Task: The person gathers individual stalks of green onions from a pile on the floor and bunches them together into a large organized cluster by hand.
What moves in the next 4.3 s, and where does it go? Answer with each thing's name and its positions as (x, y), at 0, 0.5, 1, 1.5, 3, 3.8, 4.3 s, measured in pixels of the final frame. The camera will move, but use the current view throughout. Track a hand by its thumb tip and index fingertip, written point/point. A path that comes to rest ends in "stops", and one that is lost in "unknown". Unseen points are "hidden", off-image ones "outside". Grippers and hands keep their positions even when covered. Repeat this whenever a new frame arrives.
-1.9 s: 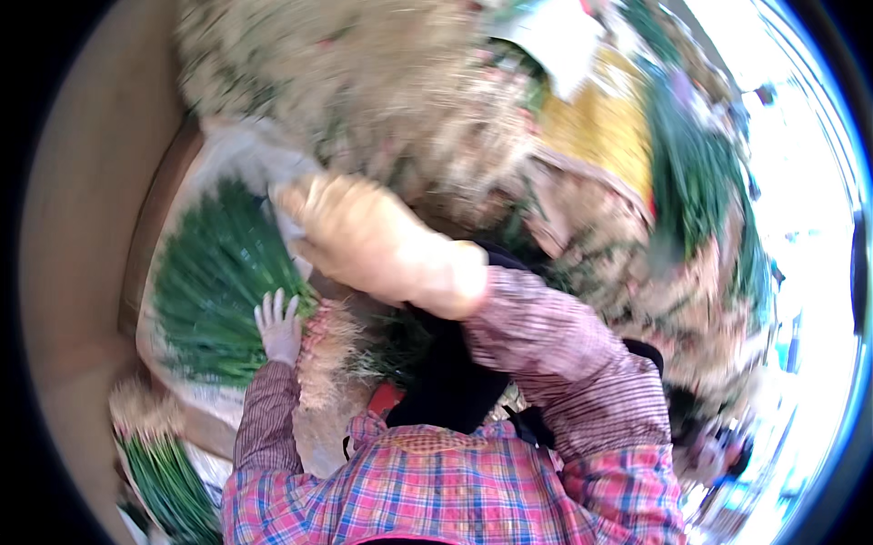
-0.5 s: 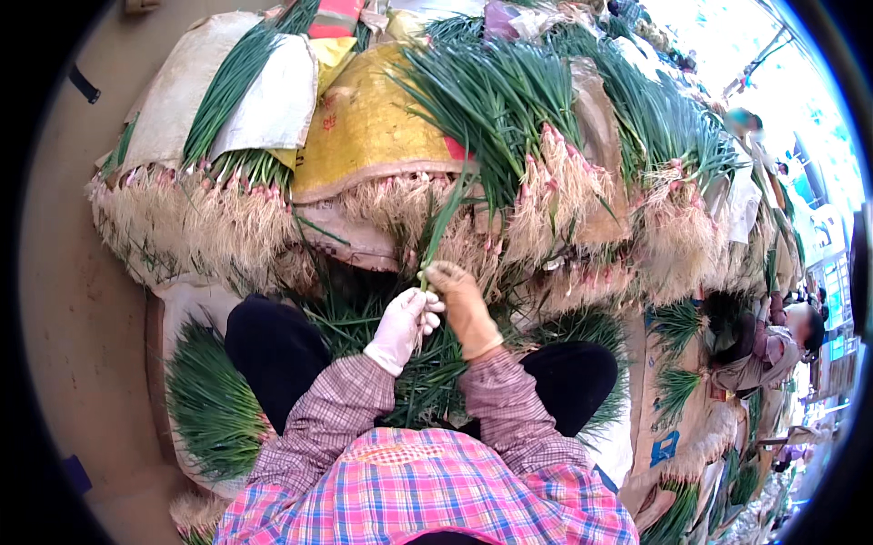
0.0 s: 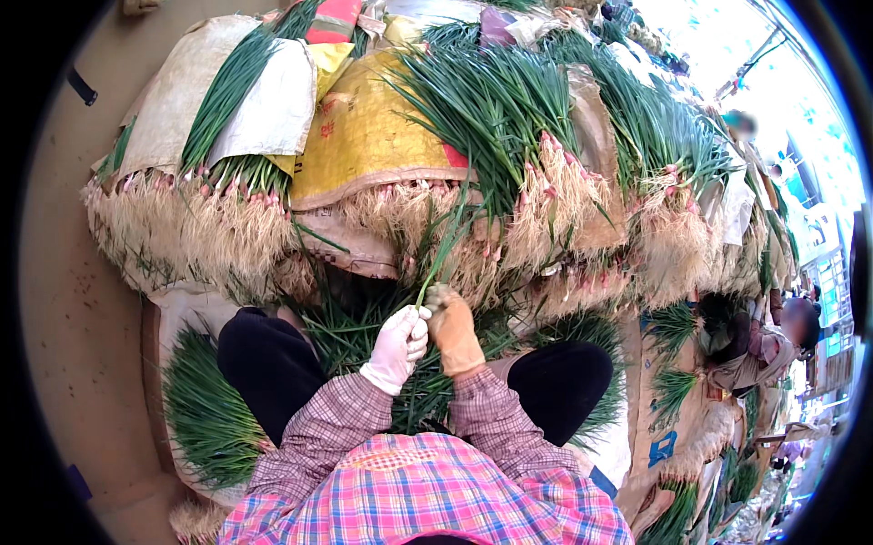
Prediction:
bunch of green onions: hidden hidden hidden hidden (406, 225) (413, 236) (434, 242)
thin green onion stalks: (439, 259) (385, 242) (440, 264) (585, 371) hidden hidden hidden
left hand: (413, 309)/(426, 315) (385, 308)/(396, 303) (436, 331)/(440, 323) (410, 389)/(408, 373) (419, 254)/(419, 257) (425, 267)/(426, 272) (428, 271)/(442, 281)
right hand: (439, 283)/(437, 286) (454, 267)/(453, 265) (442, 313)/(433, 307) (570, 384)/(572, 383) (427, 252)/(422, 237) (472, 232)/(467, 243) (438, 246)/(425, 247)

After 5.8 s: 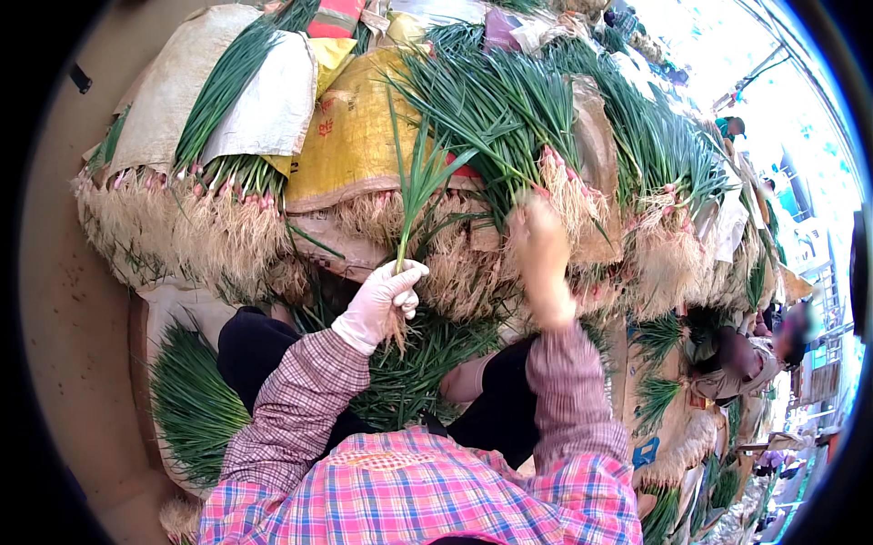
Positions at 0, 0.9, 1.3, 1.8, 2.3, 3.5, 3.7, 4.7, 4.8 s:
bunch of green onions: (406, 232) (364, 212) (410, 233) (410, 229) (360, 225) (336, 211) (340, 217) (359, 236) (364, 243)
loose handful of green onions: hidden hidden hidden (524, 157) (519, 125) (458, 146) (449, 154) stops
left hand: (419, 268)/(425, 269) (395, 253)/(393, 241) (432, 279)/(429, 275) (431, 273)/(435, 258) (402, 258)/(413, 244) (372, 234)/(382, 220) (375, 239)/(383, 228) (399, 272)/(398, 269) (405, 286)/(402, 282)
right hand: (506, 225)/(514, 208) (467, 225)/(480, 218) (434, 240)/(437, 237) (467, 231)/(453, 234) (538, 187)/(537, 189) (454, 249)/(466, 211) (466, 252)/(472, 224) (421, 243)/(423, 242) (398, 255)/(399, 251)

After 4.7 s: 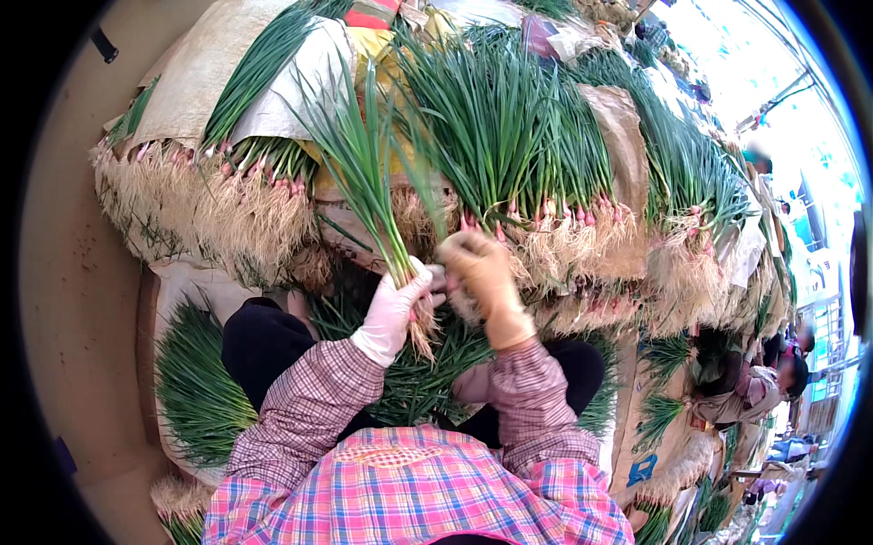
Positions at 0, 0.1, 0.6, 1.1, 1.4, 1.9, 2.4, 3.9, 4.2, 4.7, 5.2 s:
bunch of green onions: (385, 232) (389, 239) (366, 249) (380, 253) (373, 250) (375, 252) (363, 243) (388, 247) (375, 253) (385, 249) (372, 233)
left hand: (423, 272)/(422, 268) (428, 286)/(425, 282) (400, 279)/(401, 269) (411, 283)/(410, 279) (407, 286)/(405, 284) (408, 296)/(400, 296) (398, 283)/(399, 276) (420, 300)/(417, 295) (409, 302)/(409, 299) (412, 299)/(411, 298) (411, 283)/(414, 270)
right hand: (447, 243)/(449, 243) (422, 254)/(423, 250) (473, 259)/(483, 254) (459, 275)/(463, 270) (415, 249)/(414, 251) (396, 254)/(405, 239) (416, 296)/(421, 286) (441, 252)/(443, 252) (429, 299)/(430, 292) (451, 251)/(452, 243) (665, 227)/(668, 210)

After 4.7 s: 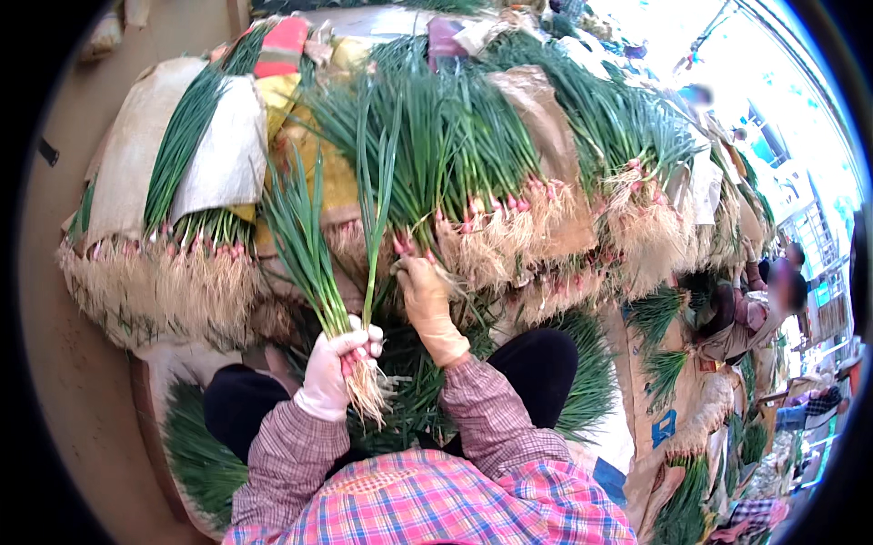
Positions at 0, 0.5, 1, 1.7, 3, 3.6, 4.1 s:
bunch of green onions: (325, 293) (310, 281) (326, 280) (337, 291) (339, 297) (315, 301) (333, 293)
left hand: (362, 334)/(361, 333) (358, 318)/(359, 306) (375, 314)/(372, 305) (381, 324)/(378, 316) (373, 330)/(375, 333) (354, 338)/(356, 337) (374, 331)/(374, 326)
right hand: (392, 278)/(391, 269) (597, 196)/(597, 177) (429, 262)/(439, 264) (393, 278)/(381, 277) (409, 262)/(400, 269) (366, 318)/(364, 321) (370, 307)/(367, 299)

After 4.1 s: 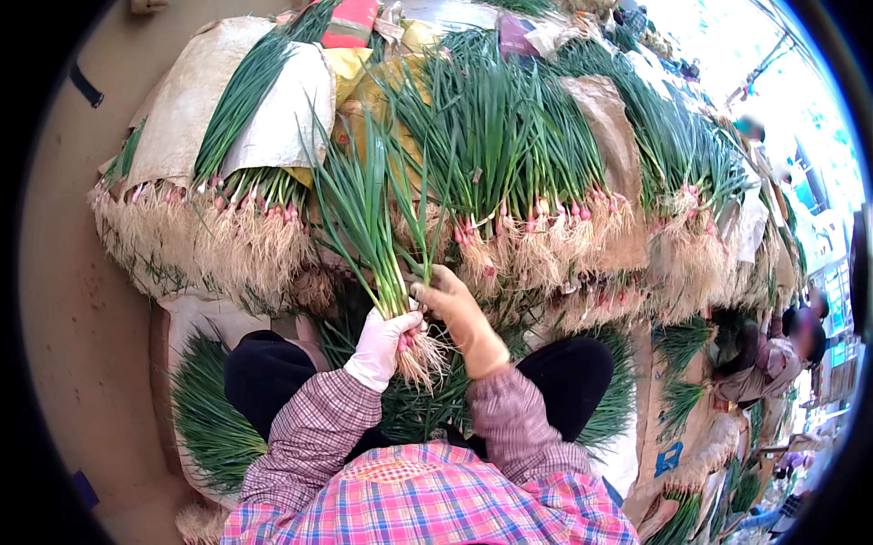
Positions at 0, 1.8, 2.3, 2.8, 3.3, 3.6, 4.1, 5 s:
bunch of green onions: (382, 266) (365, 259) (355, 254) (373, 258) (381, 260) stops
small green onion sprig: hidden (476, 198) (678, 330) hidden hidden hidden hidden hidden
left hand: (418, 310)/(419, 305) (401, 289)/(405, 277) (382, 280)/(391, 265) (410, 286)/(410, 277) (416, 292)/(421, 291) (419, 298)/(421, 297) (415, 293)/(415, 281) (414, 298)/(419, 293)
right hand: (418, 285)/(415, 277) (476, 275)/(468, 267) (625, 351)/(622, 346) (452, 237)/(464, 235) (419, 264)/(407, 260) (421, 255)/(419, 256) (483, 223)/(478, 229) (424, 266)/(416, 262)

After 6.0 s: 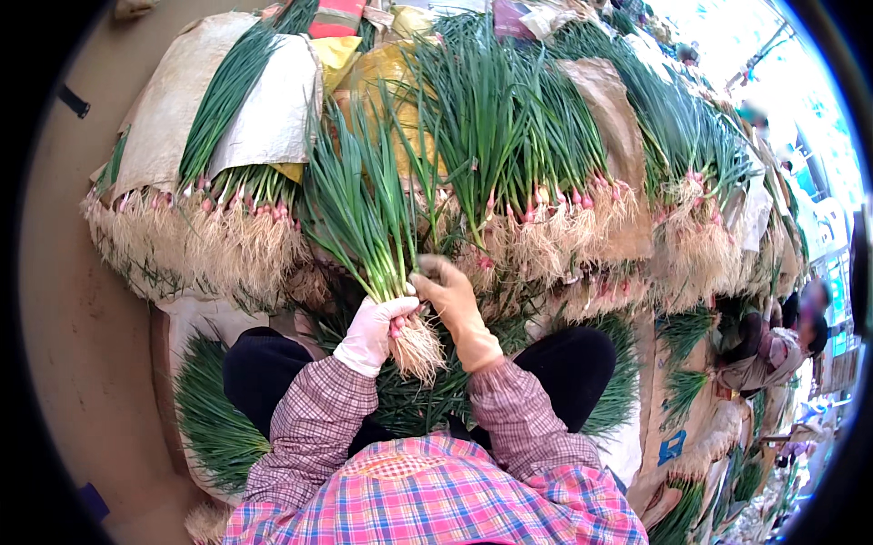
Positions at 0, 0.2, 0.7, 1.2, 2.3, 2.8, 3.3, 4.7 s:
left hand: (415, 298)/(416, 289) (411, 301)/(412, 293) (402, 299)/(407, 285) (402, 293)/(411, 296) (419, 295)/(429, 283) (417, 296)/(424, 282) (414, 300)/(431, 292) (406, 290)/(422, 264)
right hand: (416, 269)/(415, 267) (415, 262)/(413, 260) (418, 339)/(421, 332) (415, 263)/(410, 265) (452, 277)/(458, 259) (440, 234)/(453, 223) (444, 241)/(423, 241) (491, 196)/(497, 195)

